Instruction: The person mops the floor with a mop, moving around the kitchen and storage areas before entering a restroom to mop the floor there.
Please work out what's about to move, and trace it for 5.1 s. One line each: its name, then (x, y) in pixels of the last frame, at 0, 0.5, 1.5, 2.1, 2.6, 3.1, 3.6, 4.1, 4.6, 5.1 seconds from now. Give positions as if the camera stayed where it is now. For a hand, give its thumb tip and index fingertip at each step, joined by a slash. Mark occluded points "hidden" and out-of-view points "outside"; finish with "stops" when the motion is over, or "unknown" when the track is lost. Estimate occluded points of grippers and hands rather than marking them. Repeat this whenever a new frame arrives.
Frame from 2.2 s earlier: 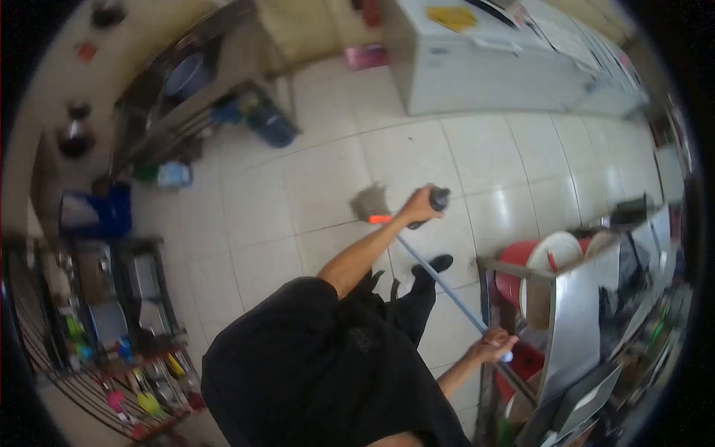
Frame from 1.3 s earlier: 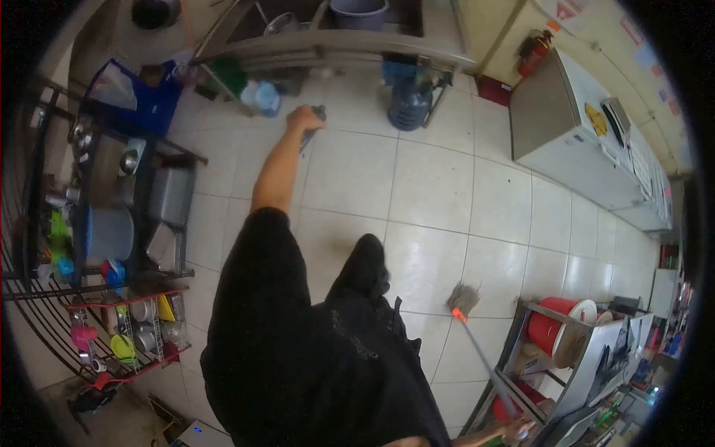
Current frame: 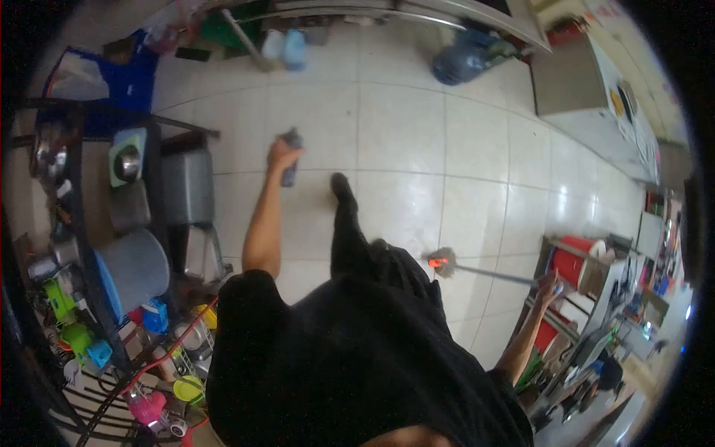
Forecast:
mop with blue handle and orange clamp: (489, 274) (482, 373) outside (434, 443) (431, 442) (428, 435) outside outside outside outside
dark plastic cleaner bottle: (290, 156) (440, 284) (474, 399) (413, 401) (323, 426) outside outside outside outside outside
left hand: (302, 148)/(282, 137) (452, 285)/(442, 262) (472, 402)/(480, 396) (421, 402)/(414, 392) (327, 428)/(311, 422) outside outside outside outside outside
right hand: (555, 271)/(551, 270) (519, 437)/(525, 430) outside outside outside (450, 436)/(451, 438) outside outside outside outside

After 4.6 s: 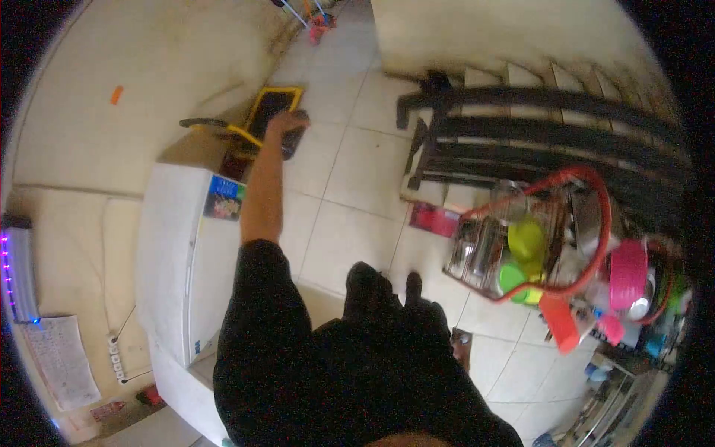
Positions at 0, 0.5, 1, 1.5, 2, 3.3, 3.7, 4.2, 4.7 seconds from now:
mop with blue handle and orange clamp: (419, 345) (367, 156) (322, 33) outside outside outside outside outside outside
dark plastic cleaner bottle: (293, 134) (283, 17) (259, 7) outside outside outside outside outside hidden
left hand: (297, 129)/(288, 119) (289, 11)/(283, 12) (263, 4)/(262, 4) outside outside outside outside outside outside
right hand: (447, 331)/(452, 330) (348, 123)/(348, 131) (316, 32)/(318, 36) outside outside outside outside outside outside

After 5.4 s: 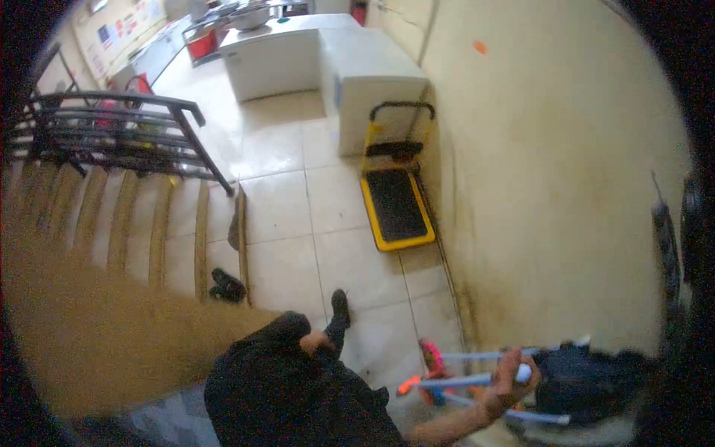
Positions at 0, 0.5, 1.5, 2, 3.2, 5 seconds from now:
mop with blue handle and orange clamp: (452, 382) (375, 69) (231, 3) (196, 14) (152, 31) (176, 49)
left hand: (331, 332)/(323, 331) (321, 156)/(316, 158) (217, 98)/(218, 103) (183, 86)/(184, 88) (135, 66)/(136, 67) (179, 52)/(179, 52)
right hand: (512, 353)/(525, 357) outside outside outside (155, 11)/(156, 10) (179, 29)/(178, 30)

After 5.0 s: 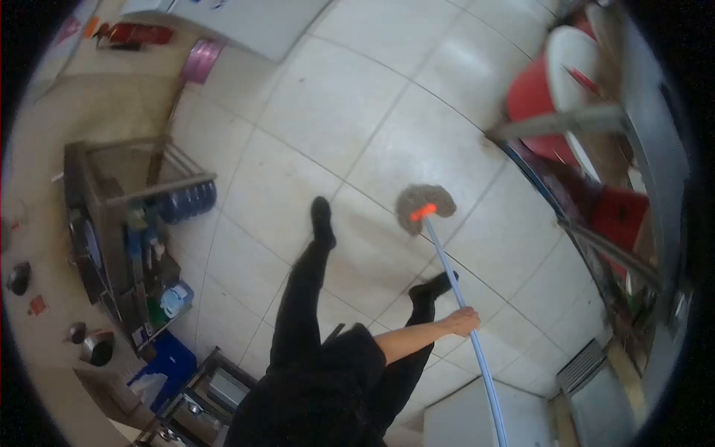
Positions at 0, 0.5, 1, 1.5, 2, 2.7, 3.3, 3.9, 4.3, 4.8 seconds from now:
mop with blue handle and orange clamp: (460, 299) (223, 133) (482, 347) (510, 368) (265, 158) (546, 400) (521, 388) (511, 348) (555, 420) (555, 414)
left hand: (458, 314)/(458, 311) (247, 121)/(242, 125) (478, 362)/(480, 360) (500, 386)/(503, 382) (280, 161)/(281, 153) (529, 389)/(531, 388) (508, 376)/(507, 374) (491, 320)/(495, 316) (540, 420)/(541, 418) (544, 416)/(546, 414)
right hand: outside (241, 154)/(240, 165) outside outside (316, 194)/(316, 210) outside outside (553, 406)/(542, 411) outside outside

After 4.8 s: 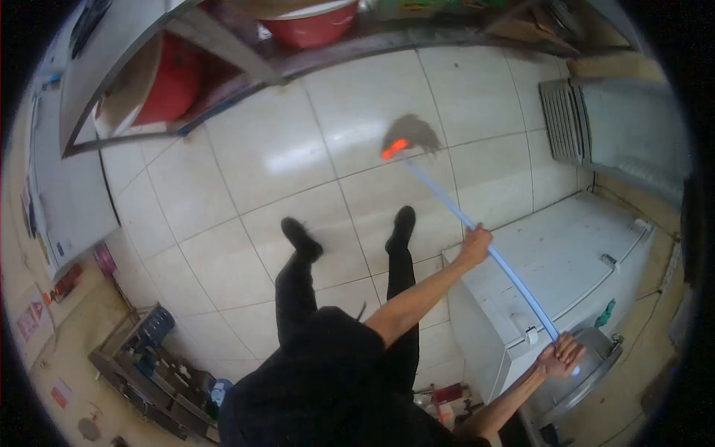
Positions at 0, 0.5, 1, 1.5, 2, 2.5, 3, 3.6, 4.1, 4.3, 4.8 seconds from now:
mop with blue handle and orange clamp: (478, 235) (210, 207) (531, 158) (582, 166) (357, 160) (327, 183) (582, 185) (494, 189) (202, 302) (263, 330) (611, 300)
left hand: (485, 248)/(485, 241) (230, 198)/(229, 193) (515, 176)/(515, 172) (566, 177)/(567, 174) (374, 162)/(369, 158) (330, 192)/(329, 187) (562, 194)/(564, 191) (494, 191)/(492, 192) (223, 274)/(215, 269) (279, 285)/(275, 278) (581, 291)/(583, 291)
right hand: (582, 346)/(565, 359) (223, 207)/(239, 224) (633, 230)/(626, 239) (644, 242)/(634, 242) (540, 156)/(530, 183) (458, 182)/(452, 205) (637, 261)/(627, 263) (644, 245)/(633, 270) (210, 338)/(220, 346) (373, 437)/(372, 436) (620, 386)/(615, 388)

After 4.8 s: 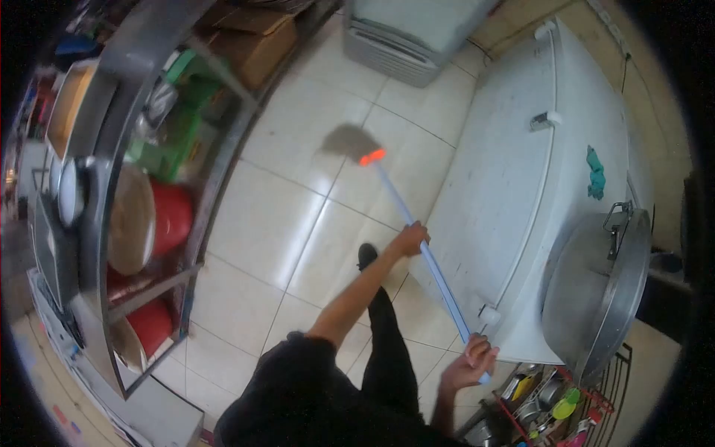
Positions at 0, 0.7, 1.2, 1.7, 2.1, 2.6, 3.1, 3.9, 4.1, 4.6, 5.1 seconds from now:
mop with blue handle and orange clamp: (422, 244) (361, 356) (399, 239) (374, 377) (434, 244) (397, 360) (414, 319) (404, 416) (402, 401) (413, 321) (426, 386)
left hand: (420, 244)/(424, 241) (359, 370)/(363, 368) (391, 262)/(400, 255) (366, 415)/(372, 410) (372, 349)/(374, 333) (259, 418)/(255, 412) outside/(297, 445) outside outside (409, 404)/(402, 396) (449, 411)/(450, 408)
right hand: (498, 346)/(478, 357) outside (393, 325)/(396, 317) outside (415, 308)/(419, 299) (383, 420)/(390, 413) (409, 372)/(413, 362) outside/(426, 443) (419, 423)/(419, 418) (444, 372)/(444, 360) (477, 446)/(479, 439)

